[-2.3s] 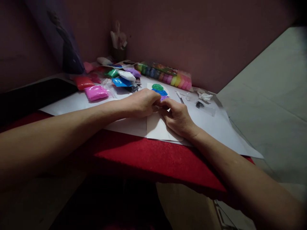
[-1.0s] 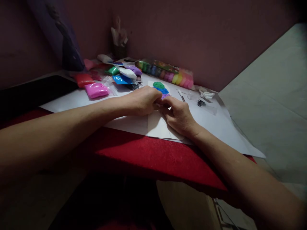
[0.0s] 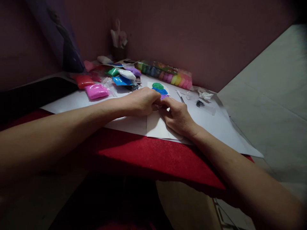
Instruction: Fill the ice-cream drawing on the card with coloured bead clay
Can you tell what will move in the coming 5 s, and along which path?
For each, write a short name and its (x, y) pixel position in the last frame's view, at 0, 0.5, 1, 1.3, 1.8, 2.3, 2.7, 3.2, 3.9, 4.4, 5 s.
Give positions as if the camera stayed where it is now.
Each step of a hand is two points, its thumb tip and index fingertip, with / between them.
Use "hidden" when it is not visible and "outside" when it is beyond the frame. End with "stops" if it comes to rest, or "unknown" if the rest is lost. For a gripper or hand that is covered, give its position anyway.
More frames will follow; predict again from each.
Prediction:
left hand: (157, 107)/(154, 107) (157, 107)/(155, 107) (157, 107)/(154, 107) (157, 107)/(155, 106) (161, 96)/(160, 99) (163, 96)/(161, 97) (166, 101)/(164, 102) (167, 100)/(165, 102) (167, 95)/(162, 102) (166, 96)/(163, 100) (165, 98)/(163, 99)
right hand: (162, 109)/(156, 108) (162, 109)/(156, 107) (161, 109)/(156, 107) (162, 109)/(156, 108) (162, 98)/(164, 99) (161, 99)/(163, 102) (163, 98)/(163, 98) (162, 98)/(164, 100) (160, 103)/(164, 99) stops

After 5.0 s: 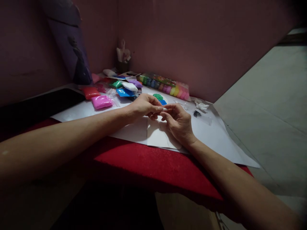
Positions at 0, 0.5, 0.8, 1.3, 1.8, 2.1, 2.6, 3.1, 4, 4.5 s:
small lump of white clay: (164, 109) (163, 110) (164, 105) (159, 117) (162, 114) (163, 105) (163, 107) stops
left hand: (165, 109)/(163, 110) (164, 109)/(162, 112) (161, 103)/(160, 104) (168, 108)/(164, 111) (168, 108)/(164, 113) (164, 103)/(159, 103) (168, 103)/(162, 102) (165, 103)/(159, 111) (168, 102)/(161, 112) (166, 106)/(160, 112)
right hand: (161, 112)/(163, 108) (162, 111)/(164, 112) (167, 107)/(171, 110) (162, 114)/(161, 111) (164, 114)/(161, 113) (166, 107)/(167, 109) (166, 106)/(164, 106) (161, 111)/(161, 112) (163, 111)/(161, 110) (164, 109)/(163, 111)

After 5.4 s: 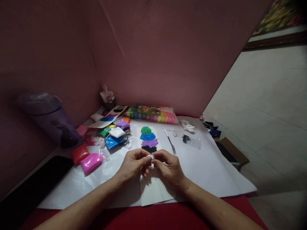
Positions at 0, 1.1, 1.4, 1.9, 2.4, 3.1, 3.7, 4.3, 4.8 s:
left hand: (155, 155)/(151, 160) (151, 153)/(149, 154) (153, 158)/(152, 150) (153, 157)/(151, 158) (155, 157)/(153, 159) (153, 156)/(150, 160) (155, 159)/(152, 159) (154, 155)/(155, 159) (153, 156)/(156, 156)
right hand: (153, 160)/(151, 159) (156, 154)/(156, 156) (157, 155)/(157, 156) (154, 163)/(151, 157) (156, 162)/(152, 162) (154, 161)/(151, 160) (156, 162)/(152, 160) (155, 159)/(152, 158) (156, 160)/(151, 157)

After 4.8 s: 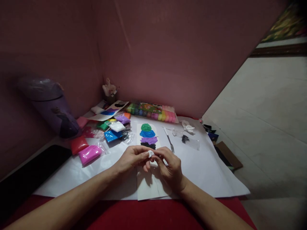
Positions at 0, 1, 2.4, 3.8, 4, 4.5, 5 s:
right hand: (155, 156)/(151, 153) (154, 156)/(151, 155) (157, 155)/(153, 154) (156, 151)/(158, 145) (155, 152)/(158, 146) (153, 154)/(157, 147) (153, 154)/(159, 149)

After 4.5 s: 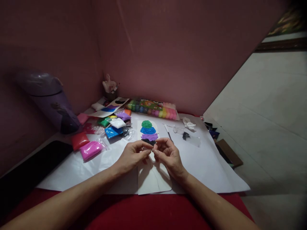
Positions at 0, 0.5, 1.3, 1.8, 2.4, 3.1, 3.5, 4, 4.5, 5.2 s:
small lump of white clay: (150, 149) (150, 151) (148, 147) (150, 148) (148, 148) (149, 149) (145, 146) (143, 138) (141, 137) (147, 146)
left hand: (154, 152)/(153, 150) (154, 152)/(153, 151) (152, 148)/(151, 142) (152, 146)/(150, 147) (154, 150)/(152, 147) (151, 143)/(152, 149) (150, 145)/(147, 142) (144, 135)/(144, 137) (143, 133)/(145, 141) (151, 141)/(152, 147)
right hand: (154, 150)/(157, 143) (154, 150)/(159, 145) (155, 148)/(161, 145) (154, 148)/(156, 147) (152, 154)/(152, 156) (157, 150)/(154, 151) (160, 146)/(159, 145) (164, 143)/(163, 143) (164, 143)/(163, 142) (160, 147)/(159, 146)

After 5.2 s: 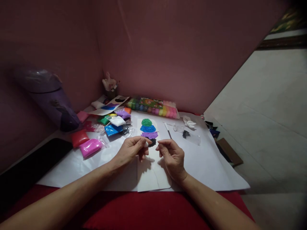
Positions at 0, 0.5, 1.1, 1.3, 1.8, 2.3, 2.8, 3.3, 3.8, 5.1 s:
small lump of white clay: (146, 144) (147, 141) (145, 142) (146, 146) (150, 149) (150, 148) (148, 151) (148, 151) (146, 151) (144, 151)
left hand: (150, 139)/(151, 144) (148, 135)/(148, 147) (148, 136)/(146, 147) (152, 147)/(149, 141) (154, 145)/(148, 153) (140, 129)/(143, 137) (139, 130)/(142, 137) (139, 131)/(142, 138) (142, 135)/(143, 140) (142, 145)/(144, 145)
right hand: (160, 144)/(158, 143) (158, 146)/(156, 146) (159, 147)/(155, 145) (158, 148)/(155, 148) (151, 154)/(150, 147) (151, 150)/(148, 146) (150, 154)/(145, 149) (151, 152)/(146, 146) (151, 152)/(146, 151) (147, 157)/(146, 152)

